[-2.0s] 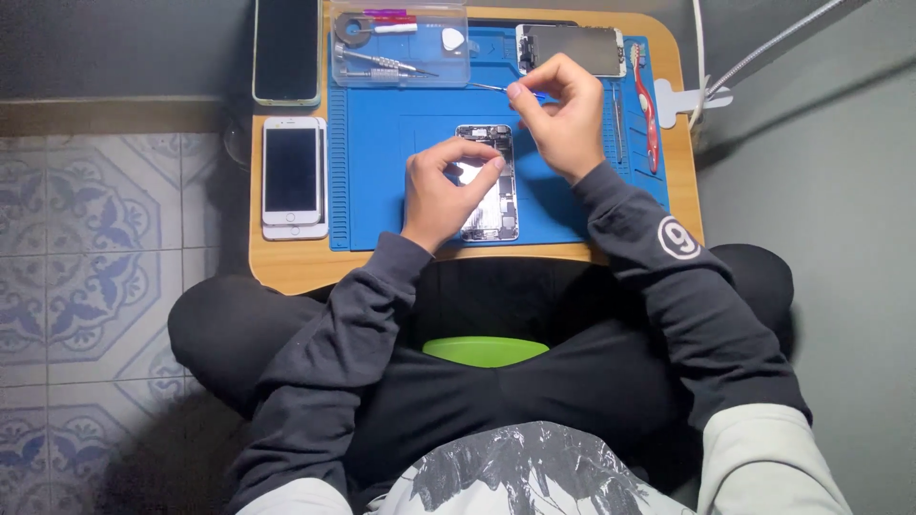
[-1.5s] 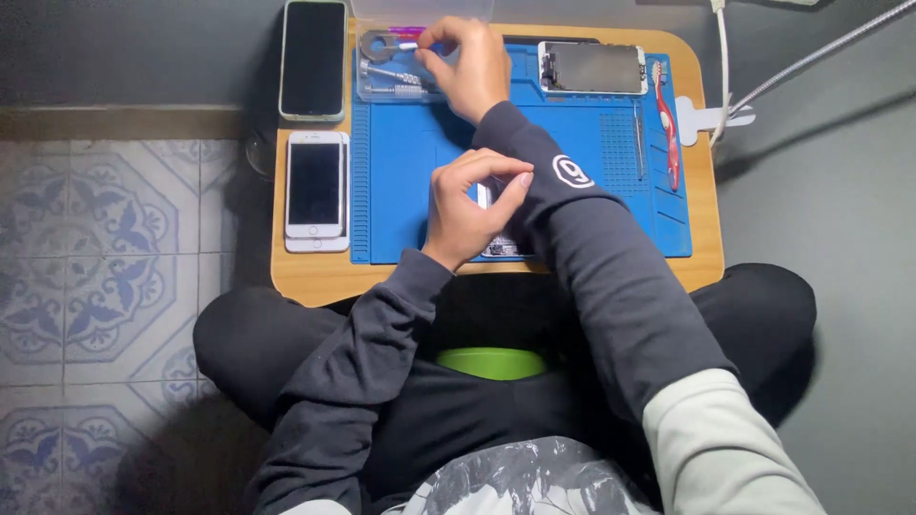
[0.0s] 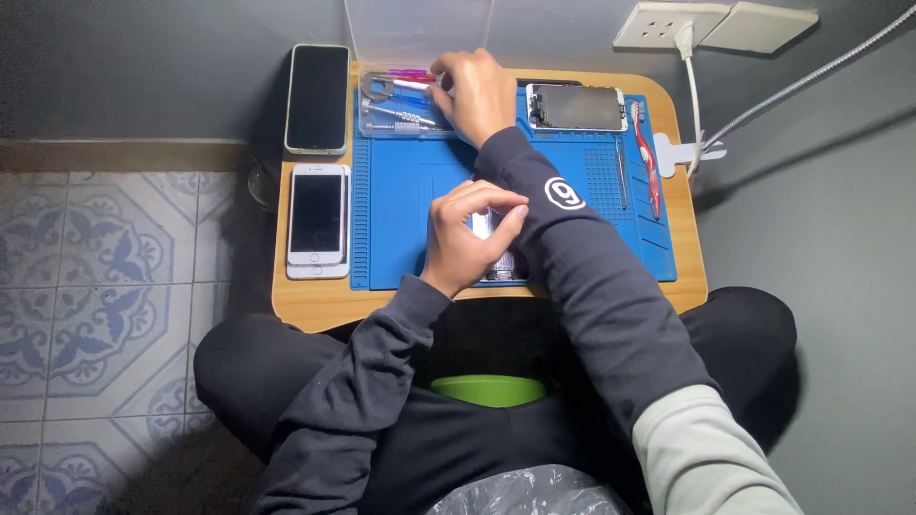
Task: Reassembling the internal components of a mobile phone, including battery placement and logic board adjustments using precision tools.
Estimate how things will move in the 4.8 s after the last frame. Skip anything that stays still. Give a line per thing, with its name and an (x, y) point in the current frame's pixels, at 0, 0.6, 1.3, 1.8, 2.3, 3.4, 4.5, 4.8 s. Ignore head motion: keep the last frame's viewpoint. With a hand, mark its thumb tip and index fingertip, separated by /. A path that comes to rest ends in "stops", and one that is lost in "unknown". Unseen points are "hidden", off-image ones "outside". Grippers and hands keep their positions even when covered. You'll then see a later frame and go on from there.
metal tweezers: (623, 172) (623, 172) (601, 166) (584, 161) (603, 155) (580, 167) stops
left hand: (523, 206)/(525, 208) (509, 181)/(505, 183) (510, 192)/(512, 193) (517, 200)/(517, 200) (517, 200)/(516, 197) (527, 205)/(528, 202) stops
right hand: (429, 86)/(436, 75) (613, 140)/(620, 142) (610, 170)/(609, 160) (589, 167)/(569, 156) (584, 153)/(573, 149) (564, 168)/(552, 174) (559, 172)/(546, 183) (556, 173)/(545, 185)

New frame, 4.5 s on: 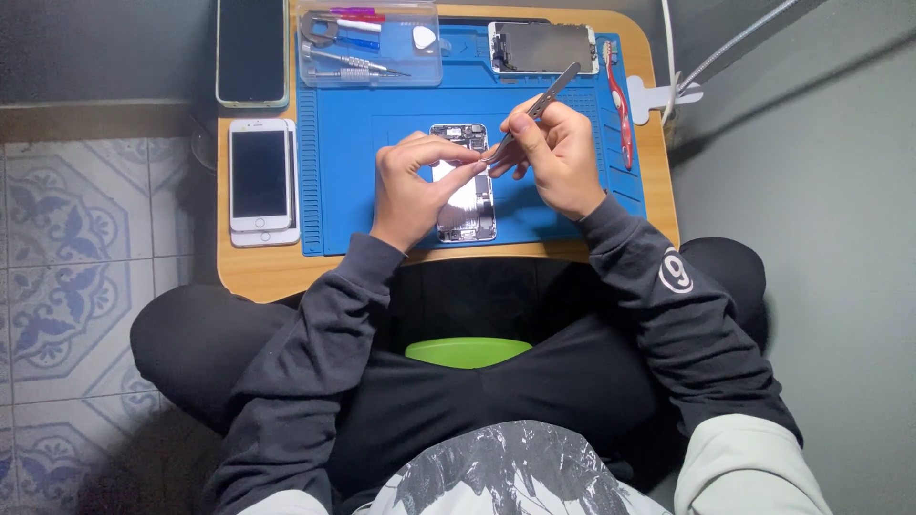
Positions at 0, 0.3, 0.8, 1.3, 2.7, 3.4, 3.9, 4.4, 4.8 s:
metal tweezers: (534, 110) (533, 111) (517, 98) (441, 96) (507, 96) (594, 115) (592, 114) (592, 124) (592, 124)
red and white toothbrush: (620, 103) (620, 103) (620, 103) (620, 103) (620, 103) (620, 103) (620, 103) (619, 100) (650, 96)
left hand: (479, 160)/(481, 156) (480, 162)/(482, 156) (469, 191)/(455, 177) (467, 211)/(454, 182) (469, 209)/(459, 178) (473, 197)/(466, 161) stops
right hand: (514, 116)/(502, 130) (511, 118)/(501, 132) (488, 102)/(482, 113) (421, 100)/(416, 103) (491, 91)/(481, 83) (595, 121)/(592, 100) (587, 114)/(593, 95) (616, 115)/(636, 122) (650, 113)/(660, 122)

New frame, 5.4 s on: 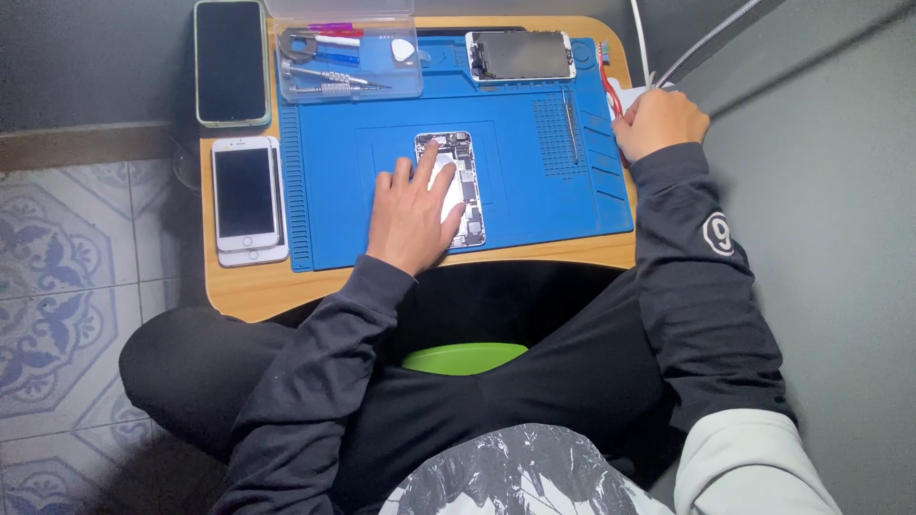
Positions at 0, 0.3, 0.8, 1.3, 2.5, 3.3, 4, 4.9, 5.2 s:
red and white toothbrush: (614, 99) (593, 102) (592, 103) stops
left hand: (461, 204)/(448, 168) (462, 203)/(448, 167) (462, 203)/(448, 167) (462, 202)/(449, 166) (471, 220)/(478, 243) (536, 214)/(531, 234) (515, 205)/(541, 255) (529, 191)/(506, 128) (509, 189)/(502, 157)
right hand: (616, 121)/(629, 128) (602, 118)/(606, 132) (596, 91)/(613, 108) (602, 90)/(597, 119) (501, 141)/(446, 169) (488, 160)/(453, 204) (511, 169)/(457, 223) (465, 180)/(443, 187) (453, 183)/(445, 177)

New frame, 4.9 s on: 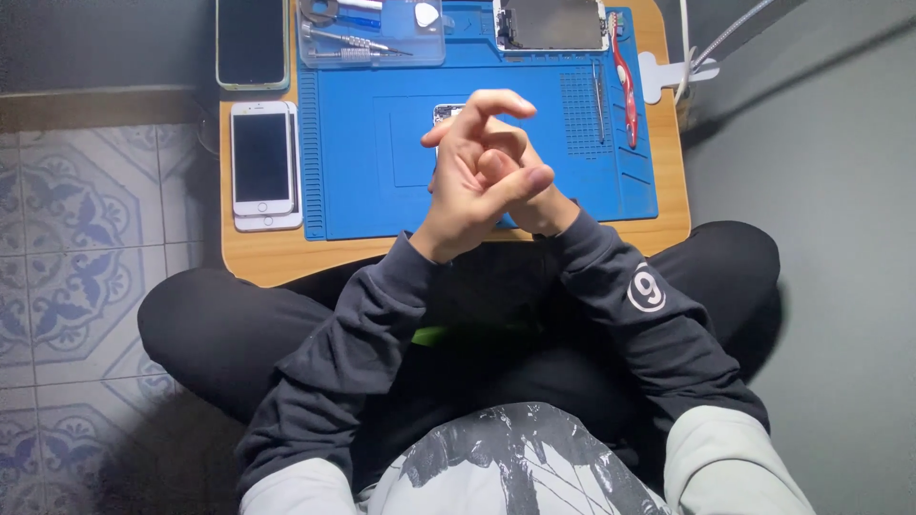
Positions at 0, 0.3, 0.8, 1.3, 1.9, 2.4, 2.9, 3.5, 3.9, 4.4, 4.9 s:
left hand: (551, 169)/(532, 100) (530, 166)/(525, 132) (462, 143)/(489, 89) (432, 151)/(418, 149) (483, 117)/(504, 179) (533, 144)/(518, 179) (539, 162)/(511, 181) (536, 157)/(514, 191) (530, 156)/(541, 148) (521, 147)/(537, 128) (523, 151)/(521, 116)
right hand: (485, 156)/(463, 163) (473, 158)/(466, 152) (457, 164)/(476, 167) (457, 168)/(434, 147) (448, 150)/(428, 122) (628, 101)/(499, 90) (619, 105)/(513, 114) (571, 114)/(502, 104) (488, 164)/(513, 145) (486, 158)/(518, 167) (503, 118)/(507, 105)

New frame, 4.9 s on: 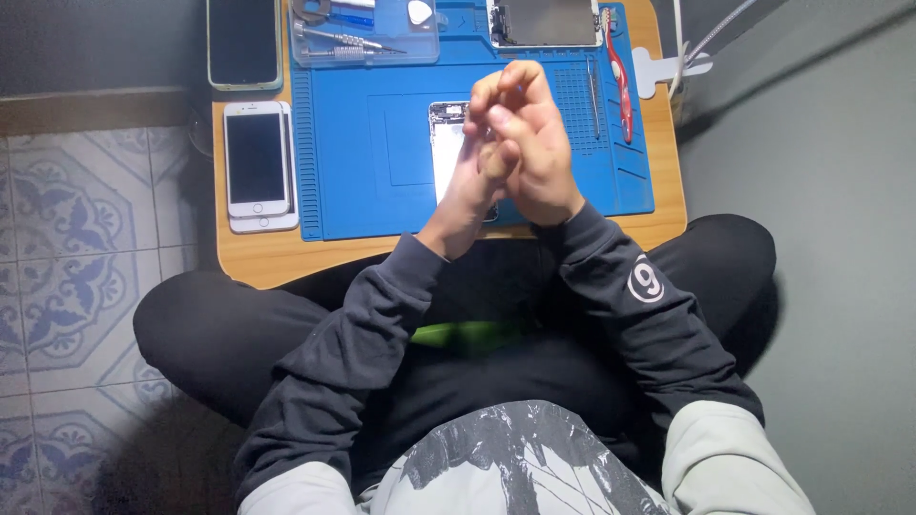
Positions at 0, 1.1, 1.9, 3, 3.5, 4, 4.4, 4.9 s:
blue-handled screwdriver: (348, 20) (348, 20) (348, 20) (480, 28) (499, 65) (463, 74) (448, 85) (446, 89)
left hand: (516, 146)/(514, 111) (464, 147)/(466, 161) (467, 177)/(458, 145) (479, 191)/(453, 139) (482, 193)/(460, 141) (477, 181)/(458, 148) stops
right hand: (496, 112)/(500, 99) (517, 136)/(515, 147) (470, 69)/(470, 41) (479, 26)/(489, 15) (492, 83)/(502, 42) (458, 88)/(475, 46) (446, 101)/(454, 63) (446, 102)/(449, 68)

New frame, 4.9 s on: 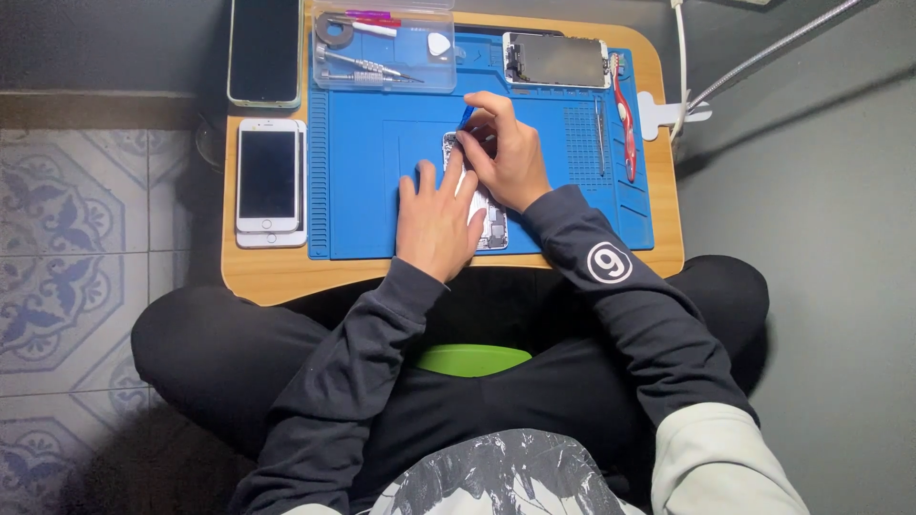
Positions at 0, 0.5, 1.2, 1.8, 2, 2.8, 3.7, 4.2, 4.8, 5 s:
blue-handled screwdriver: (464, 122) (457, 122) (461, 121) (464, 120) (463, 117) (461, 119) (465, 116) (471, 114) (498, 107) (497, 110)
left hand: (483, 209)/(468, 175) (481, 209)/(465, 177) (482, 208)/(464, 179) (482, 208)/(467, 175) (482, 209)/(466, 178) (485, 208)/(472, 160) (487, 210)/(472, 164) (487, 211)/(472, 166) (466, 158)/(463, 152) (472, 161)/(467, 161)
right hand: (461, 133)/(468, 102) (453, 123)/(456, 111) (457, 119)/(449, 108) (459, 116)/(451, 103) (463, 117)/(450, 102) (461, 118)/(449, 96) (462, 125)/(459, 91) (467, 123)/(464, 88) (489, 107)/(510, 61) (486, 112)/(506, 67)

